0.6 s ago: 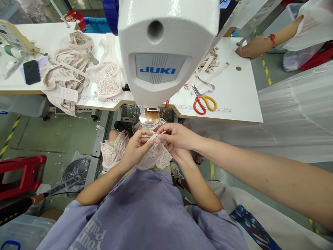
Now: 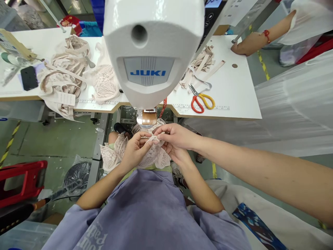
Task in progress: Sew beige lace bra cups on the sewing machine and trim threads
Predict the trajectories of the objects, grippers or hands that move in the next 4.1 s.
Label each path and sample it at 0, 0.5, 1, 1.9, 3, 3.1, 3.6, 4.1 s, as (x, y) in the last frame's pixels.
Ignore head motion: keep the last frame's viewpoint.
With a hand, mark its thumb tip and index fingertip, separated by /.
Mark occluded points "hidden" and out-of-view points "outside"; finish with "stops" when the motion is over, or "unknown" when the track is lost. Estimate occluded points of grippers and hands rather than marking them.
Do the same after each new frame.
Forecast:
beige lace bra: (155, 153) (153, 151) (164, 149) (167, 150) (164, 150) stops
left hand: (154, 141)/(151, 137) (152, 139)/(151, 136) (163, 134)/(161, 132) (166, 132)/(157, 140) (163, 132)/(156, 140) (163, 132)/(156, 140) (164, 134)/(156, 142) (163, 134)/(155, 143)
right hand: (155, 138)/(155, 139) (159, 133)/(157, 134) (182, 137)/(177, 137) (170, 129)/(165, 127) (166, 129)/(164, 130) (165, 129)/(163, 130) (166, 130)/(165, 132) (173, 124)/(167, 126)

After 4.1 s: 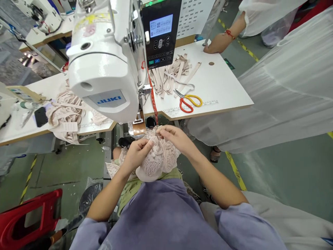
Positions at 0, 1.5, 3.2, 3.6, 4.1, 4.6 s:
beige lace bra: (157, 157) (141, 149) (139, 147) (142, 146) stops
left hand: (154, 141)/(149, 151) (135, 138)/(137, 128) (134, 133)/(141, 131) stops
right hand: (160, 130)/(157, 133) (144, 115)/(145, 112) unknown

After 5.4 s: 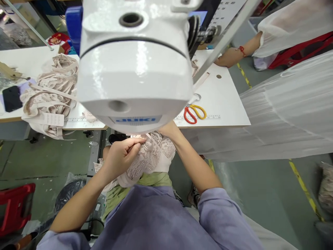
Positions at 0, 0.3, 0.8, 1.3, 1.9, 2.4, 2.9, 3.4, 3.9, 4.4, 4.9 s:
beige lace bra: (150, 155) (149, 155) (148, 155) (149, 154) (146, 155) (146, 154) (147, 153) (147, 152) (149, 153) (149, 154) (150, 168)
left hand: (139, 145)/(144, 142) (133, 146)/(137, 143) (132, 144)/(137, 141) (133, 145)/(138, 138) (133, 142)/(139, 137) (133, 141)/(139, 138) (133, 142)/(138, 138) (128, 140)/(128, 139) (132, 140)/(131, 141) (133, 141)/(130, 140) (147, 166)/(147, 166)

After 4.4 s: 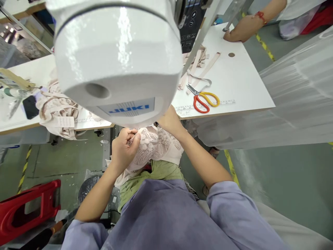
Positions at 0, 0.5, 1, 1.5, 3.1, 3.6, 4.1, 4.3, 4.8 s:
beige lace bra: (155, 147) (156, 161) (161, 168) (161, 162) (170, 160) (160, 154) (161, 154) (160, 156) (160, 157)
left hand: (137, 135)/(135, 135) (153, 159)/(153, 160) (160, 164)/(159, 170) (154, 154)/(152, 163) (170, 173)/(163, 177) (137, 153)/(138, 156) (141, 149)/(144, 147) (156, 165)/(157, 158) (153, 168)/(153, 171)
right hand: (149, 111)/(148, 112) (159, 137)/(161, 139) (163, 148)/(161, 152) (158, 165)/(159, 163) (193, 148)/(193, 151) (222, 142)/(224, 145) (183, 151)/(182, 156) (164, 165)/(168, 172) (159, 170)/(159, 170)

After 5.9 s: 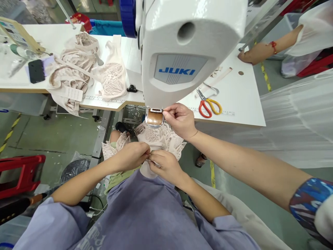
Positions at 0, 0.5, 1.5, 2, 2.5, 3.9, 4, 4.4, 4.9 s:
beige lace bra: (159, 144) (157, 142) (159, 142) (159, 141) (159, 140) (156, 135) (156, 135) (160, 134) (164, 132)
left hand: (147, 152)/(146, 156) (151, 147)/(152, 148) (155, 149)/(156, 148) (154, 146)/(156, 145) (155, 142)/(152, 145) (140, 123)/(151, 123) (139, 122)/(150, 123) (145, 128)/(153, 121) (148, 125)/(154, 117)
right hand: (164, 113)/(164, 112) (151, 148)/(150, 149) (159, 146)/(158, 151) (159, 150)/(158, 155) (159, 143)/(157, 144) (160, 123)/(156, 118) (160, 123)/(156, 119) (164, 122)/(161, 113) (165, 114)/(161, 116)

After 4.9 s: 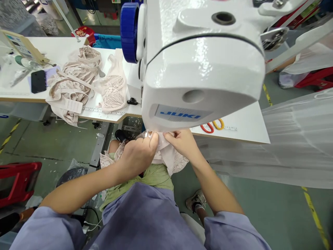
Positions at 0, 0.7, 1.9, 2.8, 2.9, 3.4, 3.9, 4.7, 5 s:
beige lace bra: (165, 153) (167, 151) (161, 151) (152, 164) (151, 164) (151, 165) (160, 163) (152, 167) (153, 166)
scissors with red and yellow handles: (211, 126) (211, 126) (211, 126) (211, 126) (211, 126) (211, 126) (209, 119) (157, 176) (150, 174)
left hand: (148, 145)/(155, 136) (146, 145)/(154, 136) (144, 142)/(142, 138) (132, 157)/(132, 161) (133, 156)/(135, 158) (139, 159)/(141, 164) (143, 159)/(141, 165) (139, 160)/(142, 166) (137, 164)/(141, 168)
right hand: (166, 133)/(162, 134) (166, 132)/(163, 134) (166, 134)/(166, 127) (134, 161)/(135, 160) (134, 166)/(134, 165) (142, 163)/(139, 161) (210, 121)/(213, 114) (161, 183)/(160, 173) (156, 178)/(154, 169)

